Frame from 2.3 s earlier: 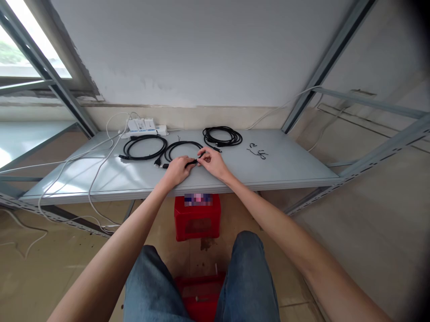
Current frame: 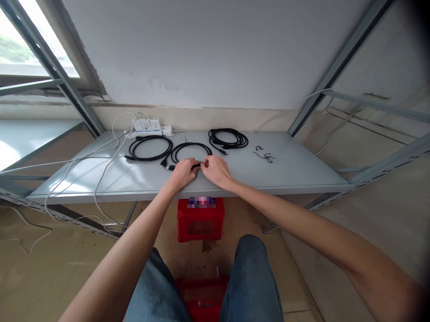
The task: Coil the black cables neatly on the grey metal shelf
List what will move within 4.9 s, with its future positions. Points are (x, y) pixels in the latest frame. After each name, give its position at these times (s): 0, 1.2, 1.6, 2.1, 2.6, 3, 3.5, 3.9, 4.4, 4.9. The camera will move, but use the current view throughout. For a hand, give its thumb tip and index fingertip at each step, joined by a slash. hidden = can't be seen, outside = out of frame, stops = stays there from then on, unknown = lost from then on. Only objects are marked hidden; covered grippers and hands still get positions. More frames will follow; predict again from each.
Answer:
coiled black cable: (191, 155) (191, 155) (190, 154) (191, 154) (191, 154) (190, 152) (190, 157) (167, 118) (125, 110) (153, 145)
left hand: (198, 167)/(203, 167) (200, 167)/(201, 167) (196, 167)/(198, 170) (195, 167)/(197, 170) (199, 167)/(202, 168) (199, 163)/(199, 163) (202, 168)/(196, 167) (186, 137)/(177, 136) (153, 125)/(143, 126) (168, 152)/(162, 153)
right hand: (203, 165)/(204, 169) (203, 161)/(204, 166) (204, 165)/(201, 167) (203, 164)/(202, 167) (202, 164)/(203, 171) (213, 161)/(212, 163) (224, 161)/(219, 158) stops

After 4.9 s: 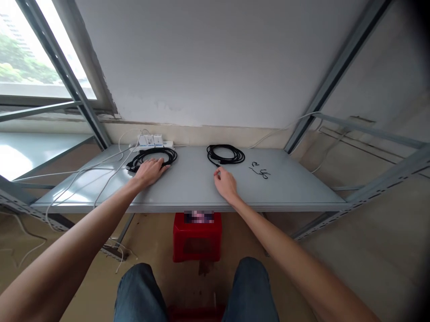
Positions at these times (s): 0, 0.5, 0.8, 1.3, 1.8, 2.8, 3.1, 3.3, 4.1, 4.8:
loosely looped black cable bunch: (226, 155) (226, 155) (226, 155) (224, 154) (226, 146) (225, 160) (224, 161) (215, 165) (202, 162) hidden
left hand: (167, 165)/(162, 166) (164, 170)/(164, 161) (192, 176)/(194, 164) (196, 175)/(196, 165) (195, 175)/(196, 165) (195, 175)/(196, 165) (195, 175)/(196, 165) (195, 170)/(195, 163) (178, 160)/(178, 158) (183, 166)/(182, 156)
right hand: (218, 177)/(214, 176) (220, 172)/(216, 168) (217, 160)/(218, 150) (222, 147)/(223, 149) (228, 122)/(228, 125) (228, 149)/(230, 137) (221, 161)/(224, 152) (221, 163)/(216, 155) (224, 146)/(222, 140) unknown

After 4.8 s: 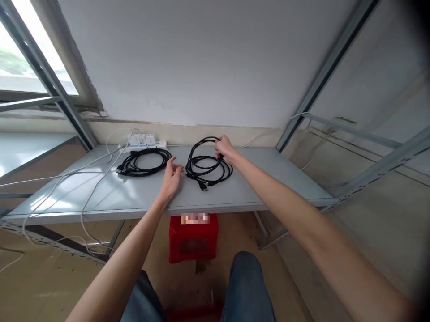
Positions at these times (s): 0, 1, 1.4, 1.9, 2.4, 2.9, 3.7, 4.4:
loosely looped black cable bunch: hidden (206, 168) (200, 164) (195, 164) (198, 159) (189, 151) (182, 138) (169, 124)
left hand: (179, 168)/(177, 157) (190, 170)/(189, 171) (193, 176)/(197, 167) (200, 146)/(200, 146) (194, 141)/(200, 141) (175, 122)/(181, 128) (132, 111)/(124, 125) (78, 97)/(77, 128)

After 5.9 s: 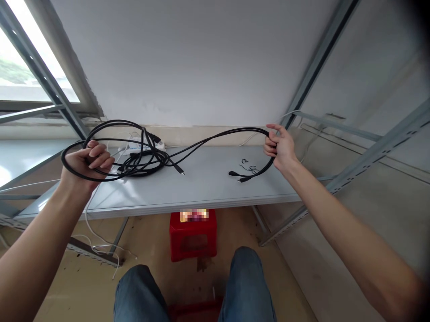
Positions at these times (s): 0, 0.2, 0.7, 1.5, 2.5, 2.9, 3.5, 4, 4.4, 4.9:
loosely looped black cable bunch: (158, 152) (159, 152) (187, 155) (195, 167) (186, 167) (184, 178) (184, 171) (182, 150) (187, 149) (189, 166)
left hand: (98, 158)/(91, 147) (101, 156)/(95, 144) (169, 144)/(166, 139) (198, 153)/(188, 150) (170, 176)/(176, 174) (171, 173)/(171, 177) (172, 156)/(170, 156) (160, 130)/(161, 133) (161, 128)/(163, 131) unknown
right hand: (266, 129)/(270, 128) (269, 129)/(272, 128) (227, 117)/(232, 118) (180, 162)/(186, 165) (178, 184)/(176, 183) (182, 186)/(193, 186) (182, 182)/(187, 183) (215, 144)/(220, 129) (210, 148)/(209, 141) (204, 161)/(212, 149)

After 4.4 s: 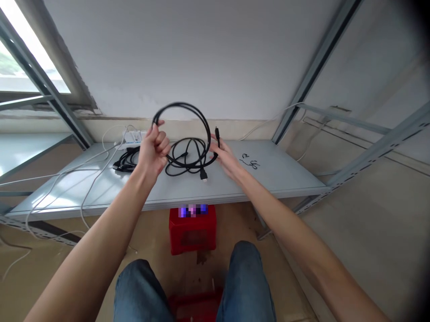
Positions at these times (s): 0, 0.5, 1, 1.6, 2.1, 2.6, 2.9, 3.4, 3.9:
loosely looped black cable bunch: (185, 143) (188, 162) (191, 163) (192, 160) (193, 160) (197, 151) (194, 132) (191, 130) (185, 148)
right hand: (210, 142)/(209, 135) (204, 156)/(211, 144) unknown

